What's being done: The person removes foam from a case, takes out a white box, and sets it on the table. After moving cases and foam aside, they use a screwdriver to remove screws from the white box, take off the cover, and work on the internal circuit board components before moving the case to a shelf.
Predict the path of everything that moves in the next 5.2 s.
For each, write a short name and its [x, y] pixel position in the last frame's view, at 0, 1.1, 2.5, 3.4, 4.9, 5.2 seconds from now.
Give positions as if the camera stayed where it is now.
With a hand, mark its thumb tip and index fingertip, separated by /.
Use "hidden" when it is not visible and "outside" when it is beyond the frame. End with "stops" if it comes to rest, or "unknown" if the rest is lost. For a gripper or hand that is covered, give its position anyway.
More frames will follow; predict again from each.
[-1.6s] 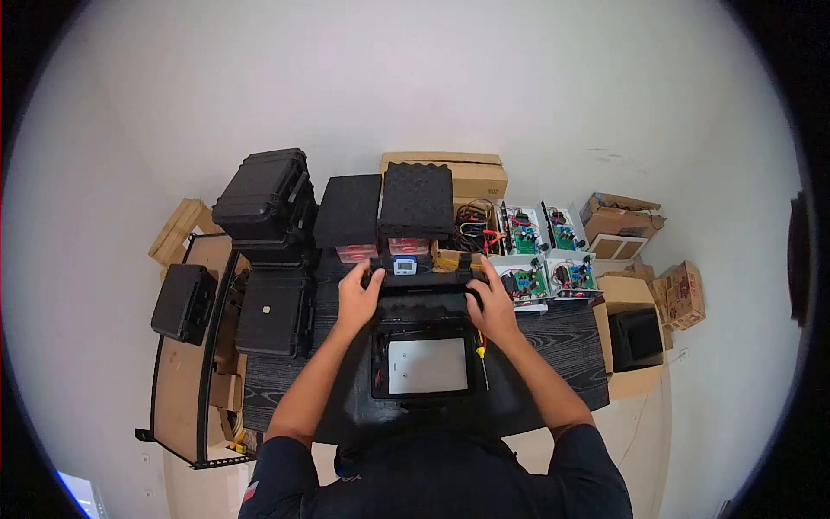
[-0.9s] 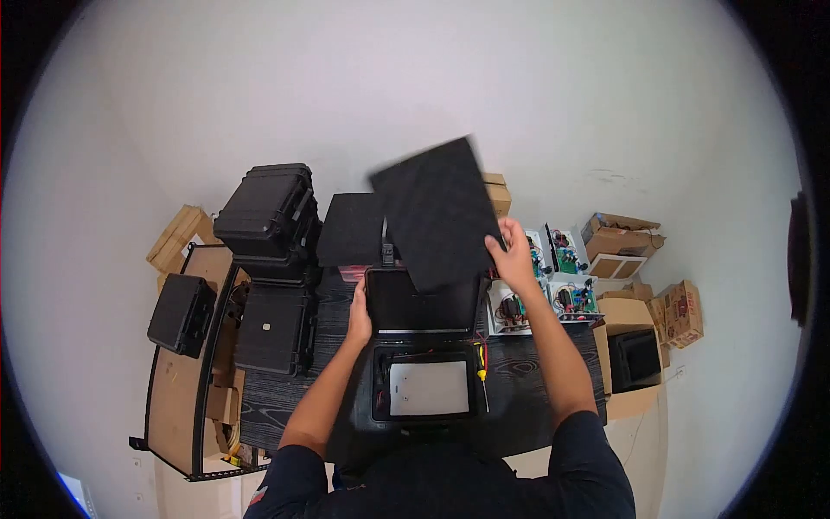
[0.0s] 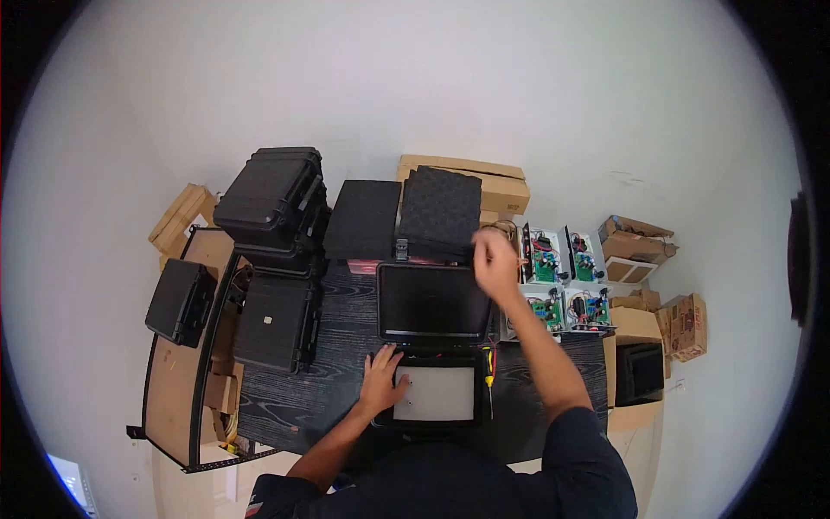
red, yellow and black test lead bundle: [438, 356] [428, 358] [495, 253] hidden hidden hidden
coiled black power cable: hidden hidden [387, 375] [446, 376] [525, 210] [512, 232]
left hand: [405, 378]/[401, 355] [395, 380]/[381, 367] [395, 380]/[383, 366] [432, 378]/[429, 363] [404, 396]/[400, 376] [403, 395]/[399, 376]
right hand: [478, 249]/[477, 243] [448, 368]/[450, 360] [505, 258]/[508, 236] [458, 363]/[454, 348] [534, 206]/[536, 206] [500, 239]/[506, 238]

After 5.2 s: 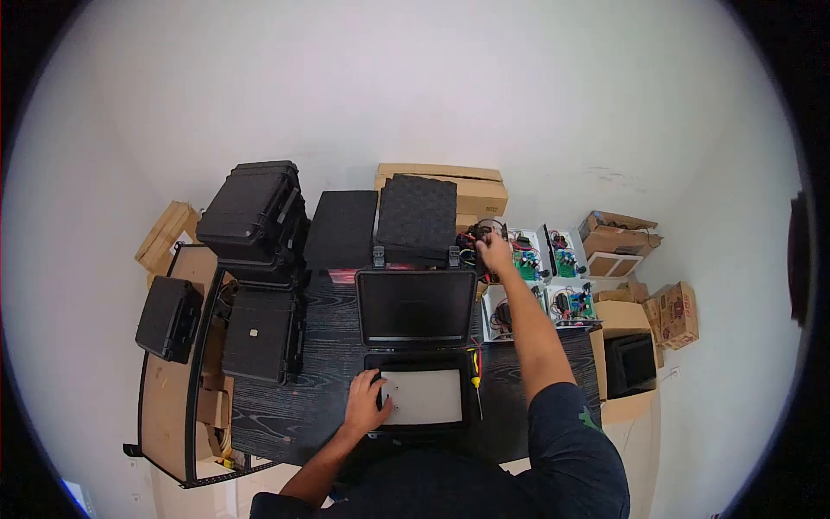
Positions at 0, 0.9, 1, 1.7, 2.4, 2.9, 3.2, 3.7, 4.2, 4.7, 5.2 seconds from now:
black cable with red clips: hidden [345, 393] [393, 393] [494, 227] [483, 227] [478, 229] [482, 235] [480, 239] [479, 246] stops
left hand: [389, 400]/[384, 381] [381, 409]/[370, 406] [395, 406]/[386, 404] [402, 406]/[400, 395] [401, 405]/[398, 395] [400, 404]/[398, 394] [400, 404]/[398, 394] [399, 405]/[398, 395] [395, 405]/[393, 394] [387, 396]/[383, 375] [382, 395]/[379, 374]
right hand: [478, 242]/[483, 240] [455, 342]/[451, 337] [416, 382]/[413, 364] [510, 216]/[512, 228] [494, 209]/[486, 220] [481, 220]/[486, 204] [489, 221]/[494, 218] [489, 246]/[491, 228] [489, 257]/[484, 242] [420, 357]/[417, 348] [395, 391]/[396, 371]

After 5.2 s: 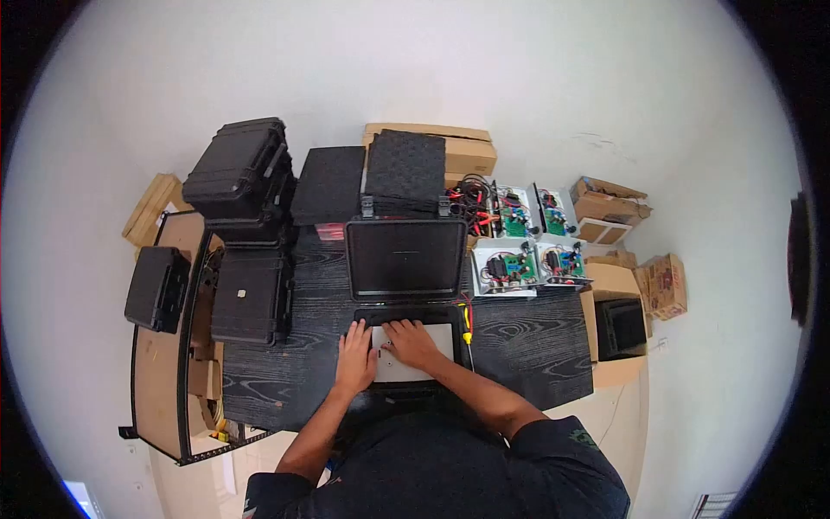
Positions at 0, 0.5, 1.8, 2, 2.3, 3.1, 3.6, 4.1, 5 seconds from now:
white metal box: [412, 353] [444, 332] [524, 356] stops
black foam frame insert: [409, 348] [409, 348] [409, 348] [409, 348] [409, 349] [622, 284] [656, 304] [642, 315] [626, 318]
flat black foam sheet: hidden hidden hidden hidden hidden [414, 350] [414, 350] [411, 347] [381, 259]
left hand: [373, 351]/[369, 329] [380, 348]/[369, 323] [383, 327]/[381, 309] [378, 332]/[376, 314] [382, 327]/[382, 314] [417, 330]/[412, 312] [392, 348]/[384, 323] [392, 343]/[380, 318] [338, 285]/[326, 270]
right hand: [386, 347]/[387, 326] [462, 313]/[460, 287] [431, 363]/[426, 345] [405, 363]/[405, 337] [401, 353]/[420, 309] [581, 311]/[607, 277] [635, 315]/[639, 297] [627, 330]/[625, 319] [446, 365]/[436, 355]

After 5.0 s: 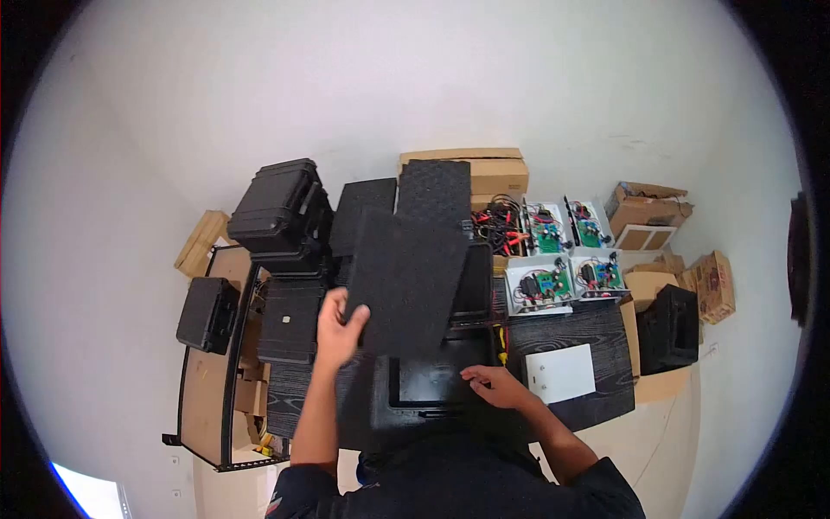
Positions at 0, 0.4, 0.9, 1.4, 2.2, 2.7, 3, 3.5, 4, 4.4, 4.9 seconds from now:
black hard plastic case: [447, 348] [447, 348] [447, 348] [447, 348] [442, 364] [444, 369] [438, 365] [319, 317] [284, 313] [273, 310] [279, 307]
flat black foam sheet: [403, 284] [340, 174] [363, 191] [363, 212] stops
left hand: [364, 309]/[353, 297] [315, 188]/[305, 175] [340, 194]/[333, 183] [357, 206]/[349, 194] [397, 422]/[405, 409] [412, 420]/[409, 384] [407, 397]/[379, 369] [311, 371]/[284, 354] [300, 362]/[267, 344] [296, 356]/[262, 339] [324, 349]/[308, 328]
right hand: [473, 384]/[465, 374] [476, 385]/[467, 376] [471, 396]/[464, 386] [471, 396]/[465, 388] [496, 382]/[507, 358] [473, 417]/[484, 375] [473, 412]/[478, 375] [375, 334]/[365, 284] [327, 290]/[321, 260] [309, 286]/[310, 268] [532, 389]/[542, 336]

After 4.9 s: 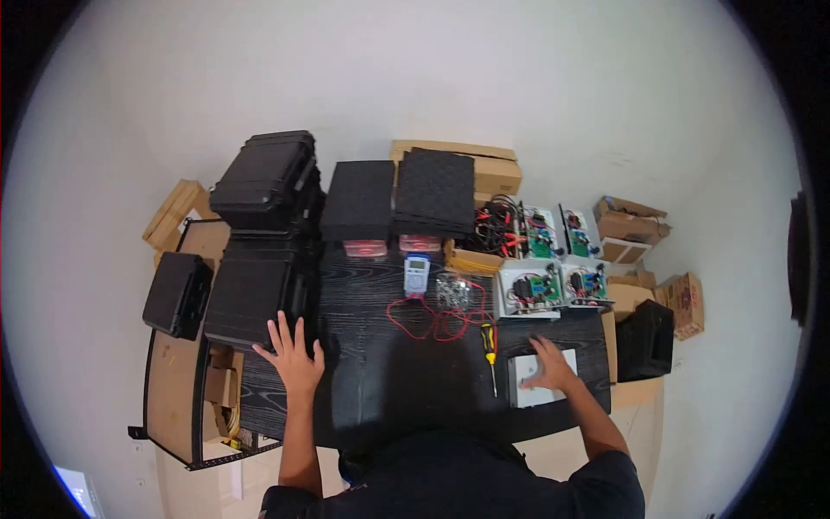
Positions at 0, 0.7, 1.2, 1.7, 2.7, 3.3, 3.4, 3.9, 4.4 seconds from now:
white metal box: [543, 378] [507, 377] [443, 379] [457, 382] [469, 367] [466, 360] [468, 360] stops
yellow and black screwdriver: [490, 356] [490, 356] [490, 356] [495, 364] [521, 336] [513, 371] [513, 369] [512, 381] [511, 374]
left hand: [313, 344]/[297, 320] [440, 388]/[443, 363] [434, 376]/[437, 355] [467, 410]/[477, 359] [458, 395]/[453, 334] [455, 390]/[454, 332] [457, 391]/[456, 331] [463, 395]/[463, 343] [470, 389]/[469, 387]
right hand: [523, 390]/[533, 339] [525, 408]/[511, 361] [459, 404]/[440, 364] [481, 368]/[482, 352] [520, 332]/[523, 323] [516, 374]/[514, 344] [516, 373]/[514, 342] [518, 386]/[504, 357] [514, 375]/[502, 352]

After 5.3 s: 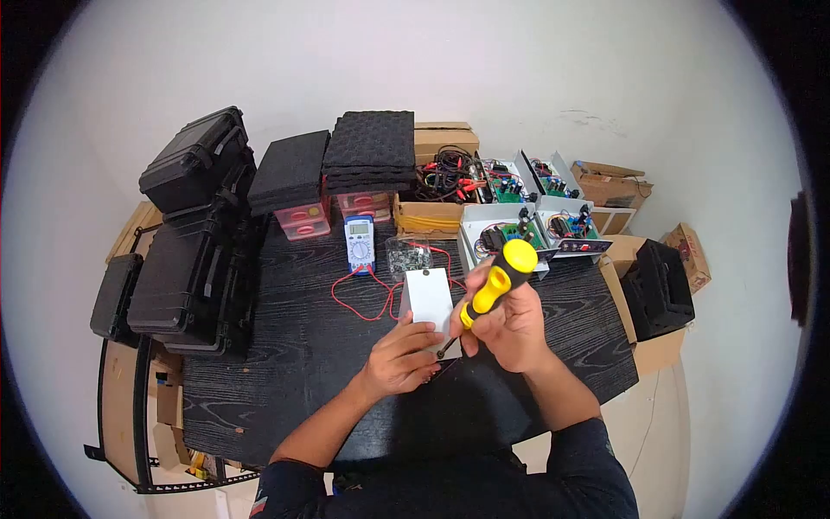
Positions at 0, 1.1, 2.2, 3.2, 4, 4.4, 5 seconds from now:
yellow and black screwdriver: [481, 300] [476, 295] [479, 290] [479, 297] [488, 210] [459, 207] [462, 205]
left hand: [436, 364]/[434, 357] [435, 364]/[435, 356] [434, 366]/[435, 357] [436, 363]/[440, 358] [440, 366]/[451, 356] [394, 269]/[399, 260] [402, 268]/[405, 263]
right hand: [486, 315]/[461, 272] [501, 296]/[466, 253] [498, 287]/[462, 269] [488, 317]/[466, 279] [500, 216]/[480, 199] [469, 210]/[454, 196] [463, 214]/[454, 193]

